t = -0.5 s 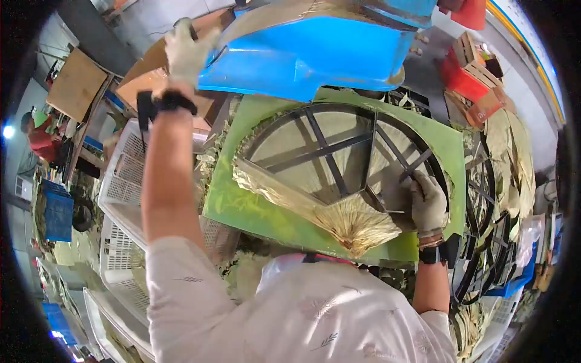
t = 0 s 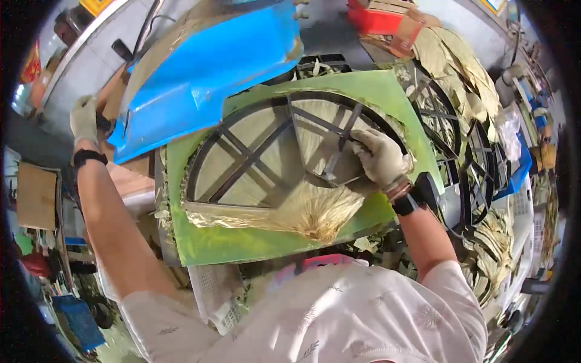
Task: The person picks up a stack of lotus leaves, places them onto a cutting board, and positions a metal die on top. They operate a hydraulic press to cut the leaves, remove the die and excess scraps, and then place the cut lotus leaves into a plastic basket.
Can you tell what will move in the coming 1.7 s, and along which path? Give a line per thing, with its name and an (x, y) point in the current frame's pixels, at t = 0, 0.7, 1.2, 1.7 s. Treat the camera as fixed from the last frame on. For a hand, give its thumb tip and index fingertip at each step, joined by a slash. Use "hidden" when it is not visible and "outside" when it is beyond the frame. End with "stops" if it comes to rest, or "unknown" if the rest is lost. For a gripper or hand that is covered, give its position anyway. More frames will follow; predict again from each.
blue hydraulic press swing arm: (200, 64) (346, 136) (420, 142) (379, 153)
fan-shaped black metal die: (286, 145) (224, 187) stops
left hand: (93, 97)/(91, 97) (121, 268)/(99, 226) (301, 246)/(287, 238) (357, 249)/(341, 215)
right hand: (356, 146)/(353, 134) (343, 284)/(333, 233) (480, 140)/(458, 140) (473, 114)/(455, 115)

